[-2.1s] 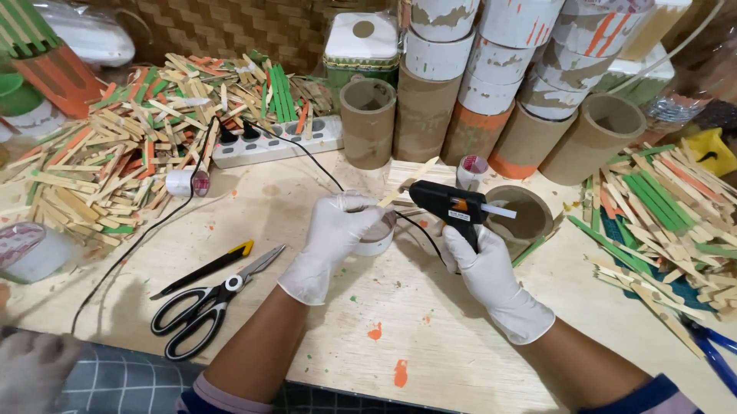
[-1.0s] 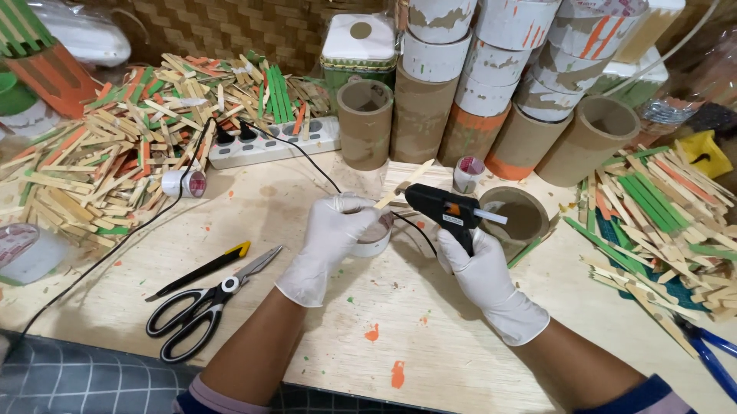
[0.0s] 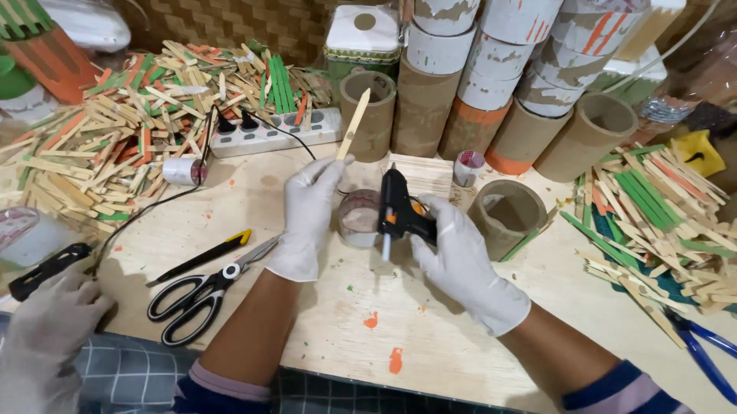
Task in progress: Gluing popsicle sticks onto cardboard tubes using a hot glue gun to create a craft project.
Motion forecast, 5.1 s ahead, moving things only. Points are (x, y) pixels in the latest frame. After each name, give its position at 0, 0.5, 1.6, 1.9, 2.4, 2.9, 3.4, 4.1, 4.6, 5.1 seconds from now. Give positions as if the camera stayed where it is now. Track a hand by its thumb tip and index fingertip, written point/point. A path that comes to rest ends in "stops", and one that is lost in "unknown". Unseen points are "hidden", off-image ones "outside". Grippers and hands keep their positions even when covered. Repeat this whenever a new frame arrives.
black hot glue gun: (400, 213) (375, 213) (380, 207) stops
plain popsicle stick: (354, 124) (402, 146) (643, 216) (623, 222) (585, 230) (538, 243) (596, 222) (563, 233) (545, 239) (539, 241)
cardboard tube with glued sticks: (507, 219) (507, 219) (507, 219) (513, 218) (521, 233) (525, 231) (535, 252) (519, 243) (538, 245) (541, 245)
left hand: (345, 163)/(348, 155) (375, 175)/(367, 166) (514, 236)/(517, 203) (504, 250)/(520, 212) (522, 250)/(508, 222) (542, 261)/(530, 227) (519, 284)/(524, 255) (527, 297)/(516, 253) (563, 299)/(554, 257) (563, 295)/(557, 256)
right hand: (414, 239)/(423, 199) (400, 240)/(404, 199) (599, 241)/(596, 241) (601, 250)/(602, 245) (591, 259)/(610, 249) (569, 267)/(572, 257) (602, 250)/(614, 245) (578, 260)/(588, 257) (571, 266)/(579, 261) (562, 270)/(569, 259)

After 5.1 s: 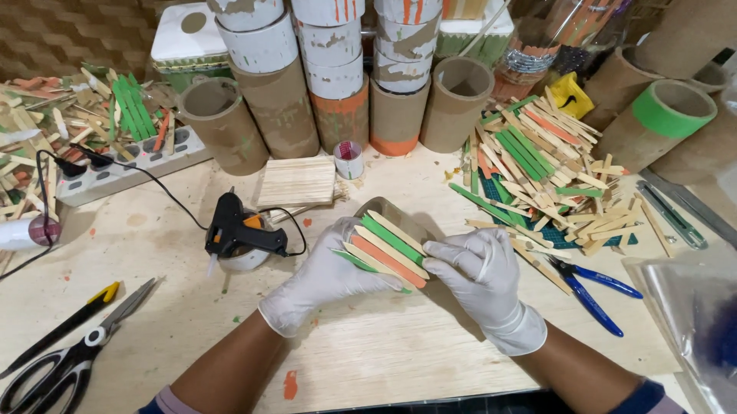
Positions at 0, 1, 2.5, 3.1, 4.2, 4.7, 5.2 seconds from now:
plain popsicle stick: (397, 232) (405, 245) (406, 244) (401, 248) (398, 251) (404, 252) (409, 262)
cardboard tube with glued sticks: (386, 241) (391, 248) (394, 247) (394, 250) (395, 251) (396, 252) (395, 259)
left hand: (412, 290)/(403, 249) (413, 297)/(409, 261) (398, 292)/(394, 243) (418, 301)/(410, 259) (422, 302)/(407, 243) (426, 308)/(404, 233) (407, 310)/(392, 266)
right hand: (424, 257)/(426, 246) (431, 254)/(425, 252) (431, 247)/(427, 235) (420, 276)/(421, 257) (419, 274)/(421, 259) (422, 270)/(421, 245) (415, 274)/(436, 259)

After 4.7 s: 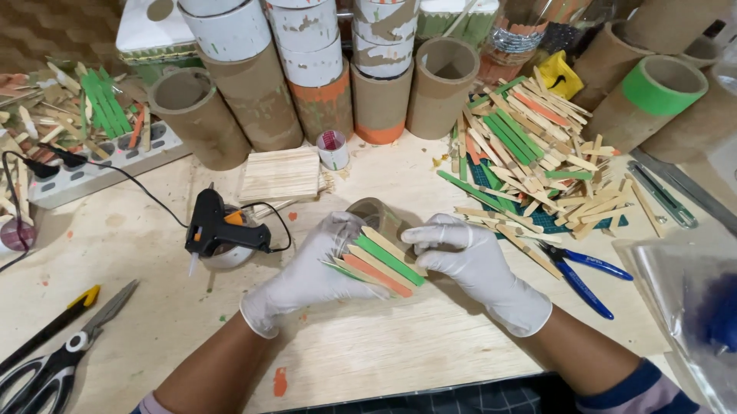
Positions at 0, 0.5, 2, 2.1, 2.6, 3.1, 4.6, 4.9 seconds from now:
plain popsicle stick: (387, 245) (396, 253) (394, 257) (394, 258) (397, 261) (398, 264) (401, 203) (405, 217)
cardboard tube with glued sticks: (379, 246) (381, 252) (380, 252) (380, 252) (384, 255) (383, 256) (373, 207) (381, 210)
left hand: (412, 301)/(387, 226) (395, 304)/(377, 259) (388, 298)/(379, 263) (386, 301)/(378, 266) (394, 300)/(383, 269) (395, 303)/(383, 272) (366, 263)/(355, 224) (365, 253)/(358, 221)
right hand: (409, 262)/(407, 236) (403, 266)/(424, 250) (405, 272)/(426, 256) (406, 272)/(427, 256) (402, 274)/(423, 263) (404, 272)/(425, 262) (393, 259)/(410, 251) (478, 183)/(477, 182)

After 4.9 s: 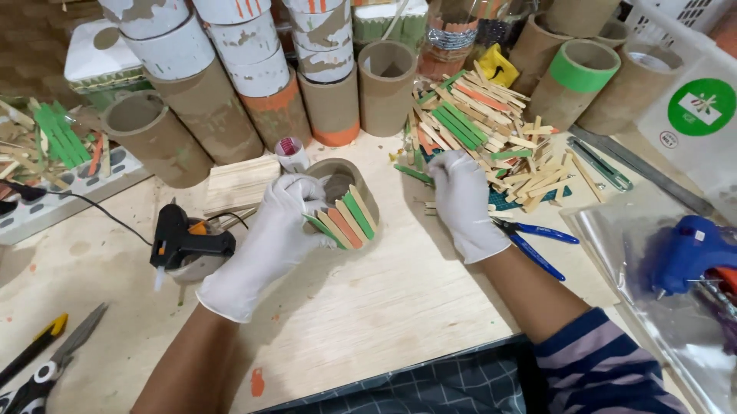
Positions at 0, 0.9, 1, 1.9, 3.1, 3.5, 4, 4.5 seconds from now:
black hot glue gun: (184, 239) (184, 239) (184, 239) (184, 239) (184, 239) (184, 239) (184, 239) (189, 214)
plain popsicle stick: (363, 207) (370, 223) (370, 223) (370, 223) (370, 223) hidden hidden hidden
orange-painted popsicle stick: hidden hidden hidden hidden hidden (205, 253) (132, 184) (129, 185)
left hand: (330, 246)/(319, 216) (328, 234)/(322, 207) (327, 232)/(323, 209) (379, 332)/(384, 330) (351, 296)/(350, 287) (84, 236)/(138, 228) (104, 218)/(111, 220) (105, 211)/(109, 214)
right hand: (431, 170)/(431, 169) (430, 165)/(417, 163) (431, 166)/(419, 164) (446, 145)/(451, 133) (432, 121)/(441, 120) (257, 239)/(261, 238) (188, 245)/(173, 181) (203, 232)/(205, 212)

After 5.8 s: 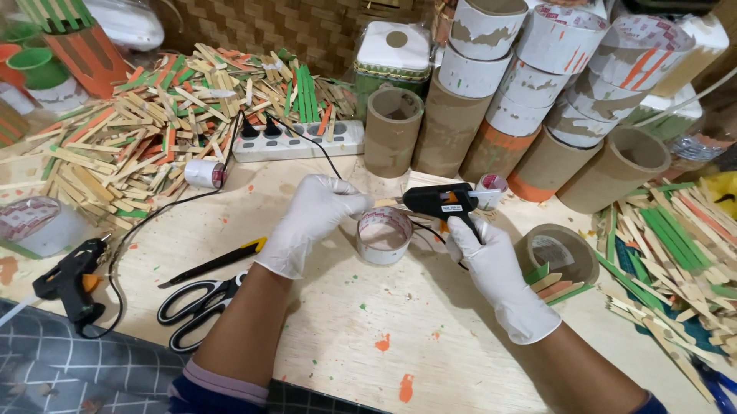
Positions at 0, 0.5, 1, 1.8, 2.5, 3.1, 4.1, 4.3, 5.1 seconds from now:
black hot glue gun: (443, 202) (445, 203) (446, 204) (447, 205) (434, 216) (386, 229) (407, 230) stops
cardboard tube with glued sticks: (556, 265) (556, 265) (556, 265) (556, 265) (556, 265) (556, 265) (556, 265) (556, 265) (593, 289)
orange-painted popsicle stick: (386, 202) (386, 203) (388, 203) (387, 203) (379, 172) (399, 192) (621, 265) (653, 257) (633, 283)
left hand: (368, 207)/(367, 208) (372, 209)/(371, 209) (373, 207)/(371, 209) (371, 207)/(370, 209) (348, 186)/(347, 190) (369, 192)/(366, 199) (497, 293)/(488, 274) (543, 329)/(551, 270) (581, 312)/(576, 287)
right hand: (450, 216)/(451, 241) (451, 219)/(450, 244) (452, 220)/(452, 246) (453, 220)/(453, 242) (432, 235)/(446, 229) (404, 253)/(418, 221) (652, 279)/(668, 283) (650, 295)/(665, 290) (622, 314)/(632, 308)

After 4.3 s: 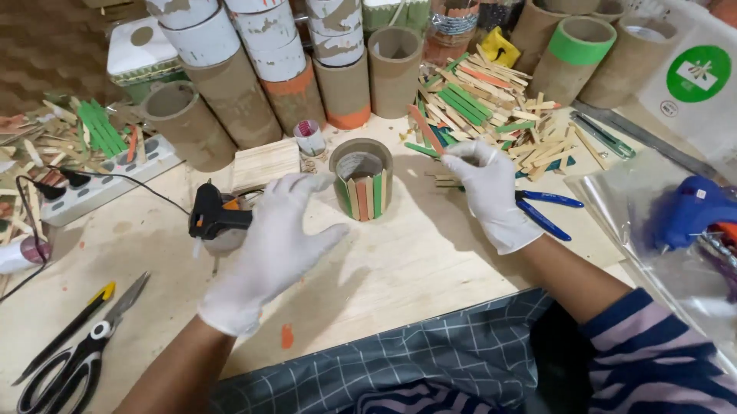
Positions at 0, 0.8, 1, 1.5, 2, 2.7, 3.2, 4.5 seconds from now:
plain popsicle stick: hidden (387, 187) (373, 193) (370, 197) (372, 196) (381, 205) stops
cardboard tube with glued sticks: (362, 178) (380, 178) (369, 187) (362, 186) (365, 184) stops
orange-painted popsicle stick: (427, 130) (425, 157) (408, 169) (381, 196) (381, 195) (382, 196) (381, 192) (377, 191)
left hand: (343, 231)/(330, 181) (378, 201)/(370, 183) (371, 212)/(363, 192) (367, 214)/(359, 191) (370, 206)/(359, 194) (374, 191)/(359, 198) (372, 191)/(361, 194) (378, 197)/(362, 201)
right hand: (440, 161)/(447, 151) (429, 185)/(434, 177) (415, 199)/(423, 186) (404, 215)/(405, 205) (404, 216)/(405, 208) (407, 214)/(405, 207) (406, 218)/(404, 206) (406, 217)/(391, 199)

